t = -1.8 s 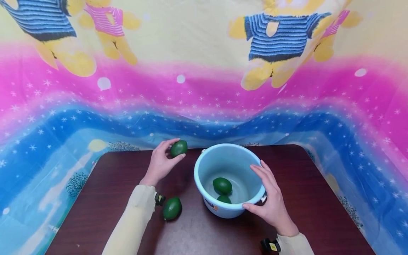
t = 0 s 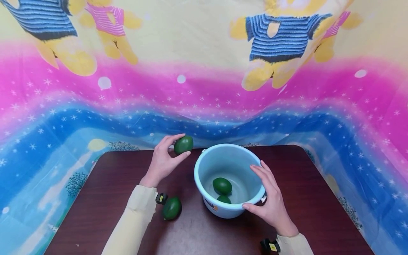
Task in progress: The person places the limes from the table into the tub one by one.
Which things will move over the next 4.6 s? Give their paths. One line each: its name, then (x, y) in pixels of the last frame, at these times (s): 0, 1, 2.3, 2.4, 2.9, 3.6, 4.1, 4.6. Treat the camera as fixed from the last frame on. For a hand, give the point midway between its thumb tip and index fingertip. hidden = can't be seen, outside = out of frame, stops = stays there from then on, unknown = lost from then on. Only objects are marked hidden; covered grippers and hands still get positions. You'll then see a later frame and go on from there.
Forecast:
green lime: (184, 145) (189, 146) (193, 146) (193, 146) (196, 147) (200, 148) (202, 149) (205, 151)
left hand: (189, 144) (194, 145) (199, 146) (199, 146) (201, 147) (205, 149) (208, 150) (210, 153)

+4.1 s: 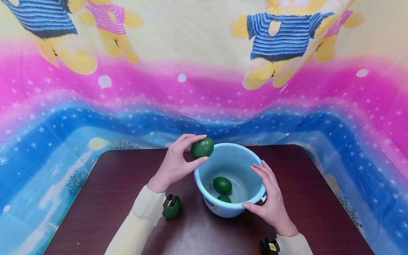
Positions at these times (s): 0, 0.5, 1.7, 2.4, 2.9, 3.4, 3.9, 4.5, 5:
green lime: (203, 148) (206, 151) (210, 160) (220, 171) (216, 170) (216, 171) (216, 196) stops
left hand: (208, 149) (211, 152) (218, 162) (222, 170) (221, 171) (221, 173) (222, 175) (220, 167) (213, 163)

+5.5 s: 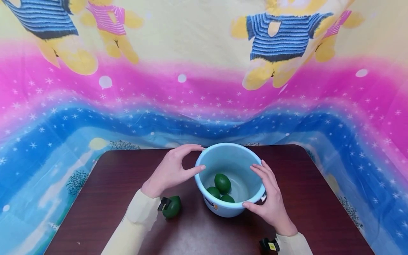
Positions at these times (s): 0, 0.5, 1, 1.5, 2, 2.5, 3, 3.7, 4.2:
left hand: (206, 159) (194, 154) (188, 158) (186, 164) (183, 170) (179, 174) (179, 180) (177, 197) (178, 204)

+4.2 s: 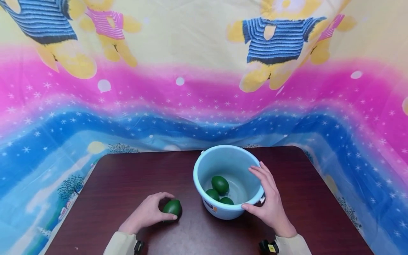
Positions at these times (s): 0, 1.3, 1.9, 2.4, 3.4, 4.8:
green lime: (171, 210) (173, 205) (174, 200) (173, 197) (174, 193) (176, 180)
left hand: (177, 207) (180, 206) (181, 200) (181, 197) (181, 192) (182, 180)

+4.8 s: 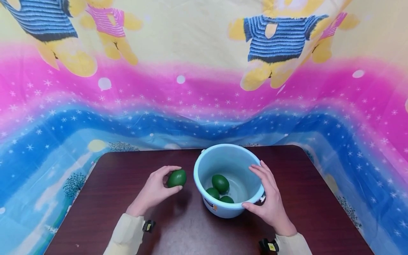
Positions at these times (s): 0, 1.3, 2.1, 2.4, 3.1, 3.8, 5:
green lime: (177, 178) (179, 170) (180, 166) (182, 164) (186, 160) (190, 158) (200, 157)
left hand: (183, 179) (185, 170) (186, 165) (188, 163) (192, 159) (196, 157) (205, 157)

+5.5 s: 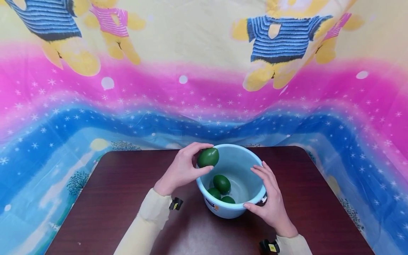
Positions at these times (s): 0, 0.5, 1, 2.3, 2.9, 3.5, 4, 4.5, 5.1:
green lime: (208, 158) (217, 157) (227, 156) (242, 150) (238, 171) (244, 193) stops
left hand: (214, 158) (224, 157) (232, 156) (249, 151) (245, 170) (246, 169) (244, 165) (231, 155) (219, 149)

